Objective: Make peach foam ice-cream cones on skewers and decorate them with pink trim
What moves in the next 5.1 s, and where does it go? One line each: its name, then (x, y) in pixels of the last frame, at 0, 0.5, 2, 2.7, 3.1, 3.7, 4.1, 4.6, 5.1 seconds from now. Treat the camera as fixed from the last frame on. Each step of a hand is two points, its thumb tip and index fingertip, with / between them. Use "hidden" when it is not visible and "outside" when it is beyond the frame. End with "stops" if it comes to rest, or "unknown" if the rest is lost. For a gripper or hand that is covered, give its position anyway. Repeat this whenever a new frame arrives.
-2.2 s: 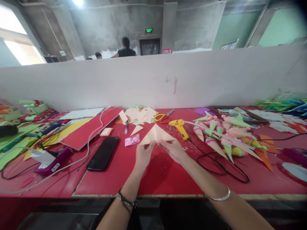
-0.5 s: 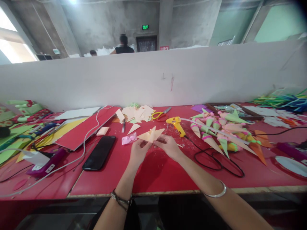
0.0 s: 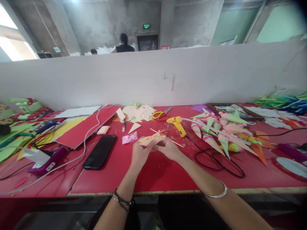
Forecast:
peach foam triangle: (151, 139) (149, 139) (149, 137) (151, 139) (154, 139) (151, 139) (154, 138) (155, 139) (159, 144)
folded peach foam pieces: hidden hidden (154, 146) (157, 152) (161, 152) (157, 148) hidden hidden hidden
left hand: (154, 141)/(157, 139) (153, 140)/(154, 145) (146, 141)/(143, 150) (149, 143)/(146, 152) (154, 144)/(151, 155) (149, 142)/(150, 153) (153, 143)/(156, 153) (155, 142)/(154, 153) (158, 148)/(156, 160)
right hand: (152, 146)/(149, 144) (159, 136)/(161, 138) (154, 149)/(149, 143) (153, 146)/(152, 147) (154, 143)/(159, 142) (154, 147)/(150, 147) (155, 141)/(159, 142) (155, 141)/(156, 133) (158, 136)/(158, 145)

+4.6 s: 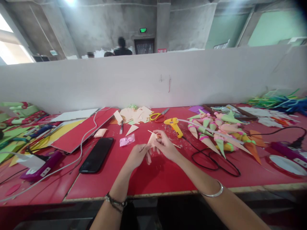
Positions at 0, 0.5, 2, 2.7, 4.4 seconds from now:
peach foam triangle: (152, 141) (156, 146) (145, 136) (141, 134) (144, 132)
wooden skewer: (165, 139) (165, 139) (162, 140) (165, 130) hidden
left hand: (152, 144)/(152, 155) (155, 150)/(153, 162) (139, 138)/(140, 147) (136, 137)/(138, 143) (139, 136)/(142, 142)
right hand: (153, 143)/(153, 135) (155, 138)/(155, 147) (167, 141)/(163, 141) (164, 138)/(164, 142) (173, 142)/(163, 139)

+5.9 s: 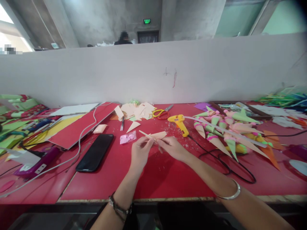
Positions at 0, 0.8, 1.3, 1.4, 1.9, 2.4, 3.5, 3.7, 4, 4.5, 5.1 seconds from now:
peach foam triangle: (158, 136) (160, 139) (158, 140) (157, 140) (158, 141) (159, 142) (155, 146) (157, 144) (158, 144) (154, 144) (151, 144)
wooden skewer: (154, 140) (156, 143) (155, 143) (155, 143) (155, 145) (154, 146) (154, 144) (155, 145) (154, 146) (156, 145) (161, 146)
left hand: (154, 139)/(156, 140) (152, 140)/(153, 153) (151, 138)/(152, 151) (150, 138)/(152, 151) (155, 143)/(156, 154) (152, 142)/(151, 153) (148, 141)/(148, 152) (150, 139)/(150, 150) (151, 139)/(149, 153) (150, 137)/(149, 151) (148, 138)/(147, 151)
right hand: (156, 140)/(161, 152) (157, 145)/(153, 146) (156, 145)/(148, 141) (157, 145)/(148, 142) (157, 146)/(160, 157) (154, 149)/(155, 155) (158, 147)/(151, 143) (156, 146)/(153, 148) (156, 147)/(151, 153) (156, 145)/(153, 145) (159, 145)/(152, 139)

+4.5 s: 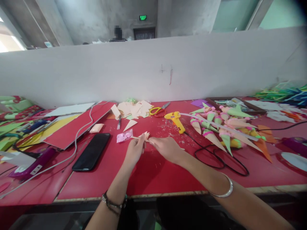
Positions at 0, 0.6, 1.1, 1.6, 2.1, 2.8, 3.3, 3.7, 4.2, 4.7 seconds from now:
peach foam triangle: (149, 141) (146, 142) (148, 140) (150, 138) (152, 136) (154, 136) (154, 137) (154, 139) (155, 139) (151, 144)
wooden skewer: (152, 142) (157, 143) (157, 130) (164, 126) (164, 132) (154, 141) (152, 140) (153, 140) (152, 141) (151, 141)
left hand: (145, 134)/(144, 149) (144, 136)/(143, 148) (139, 134)/(138, 140) (141, 142)/(142, 142) (149, 140)/(148, 138) (151, 141)/(156, 144) (150, 138)/(153, 144) (149, 137)/(150, 147) (149, 138)/(150, 149) (147, 135)/(144, 148)
right hand: (152, 142)/(148, 143) (155, 142)/(148, 137) (156, 134)/(155, 133) (160, 130)/(160, 121) (156, 133)/(157, 137) (153, 139)/(153, 150) (153, 139)/(144, 138) (151, 144)/(148, 134) (154, 142)/(150, 149) (153, 144)/(147, 138)

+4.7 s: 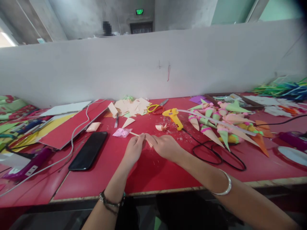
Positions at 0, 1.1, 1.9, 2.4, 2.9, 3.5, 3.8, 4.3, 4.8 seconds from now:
peach foam triangle: (149, 142) (147, 141) (145, 145) (143, 142) (124, 131) (136, 131) (141, 133) (140, 141) (143, 140)
wooden skewer: (149, 139) (149, 142) (148, 145) (152, 144) (152, 133) (142, 125) (149, 126) stops
left hand: (144, 133)/(142, 146) (144, 134)/(140, 149) (143, 137)/(139, 151) (140, 136)/(138, 148) (120, 132)/(121, 142) (135, 136)/(135, 145) (136, 136)/(136, 142) (135, 136)/(136, 138) (142, 141)/(141, 138)
right hand: (151, 141)/(145, 136) (148, 143)/(147, 144) (146, 146)/(149, 149) (147, 144)/(146, 140) (147, 135)/(144, 126) (135, 131)/(131, 122) (143, 133)/(140, 131) (142, 145)/(141, 140) (147, 139)/(148, 143)

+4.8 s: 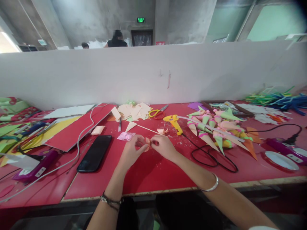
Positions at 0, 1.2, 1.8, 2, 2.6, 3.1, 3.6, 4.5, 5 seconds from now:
peach foam triangle: (147, 143) (149, 143) (152, 139) (151, 139) (147, 140) (149, 143) (144, 136) (142, 138) (142, 138)
yellow hot glue gun: (173, 122) (173, 122) (173, 122) (173, 122) (173, 122) (175, 121) (175, 112) (158, 129) (158, 129)
left hand: (147, 144)/(146, 141) (144, 146)/(145, 147) (150, 145)/(150, 144) (149, 144)/(148, 143) (145, 144)/(146, 144) (146, 146)/(148, 145) (141, 142)/(144, 142) (138, 142)/(140, 144) (137, 142)/(140, 144)
right hand: (151, 143)/(151, 147) (154, 143)/(156, 147) (155, 143)/(161, 148) (154, 144)/(160, 149) (177, 122)/(186, 130) (177, 125)/(180, 121) (178, 119)/(178, 115) (164, 138)/(165, 129) (166, 136)/(165, 129)

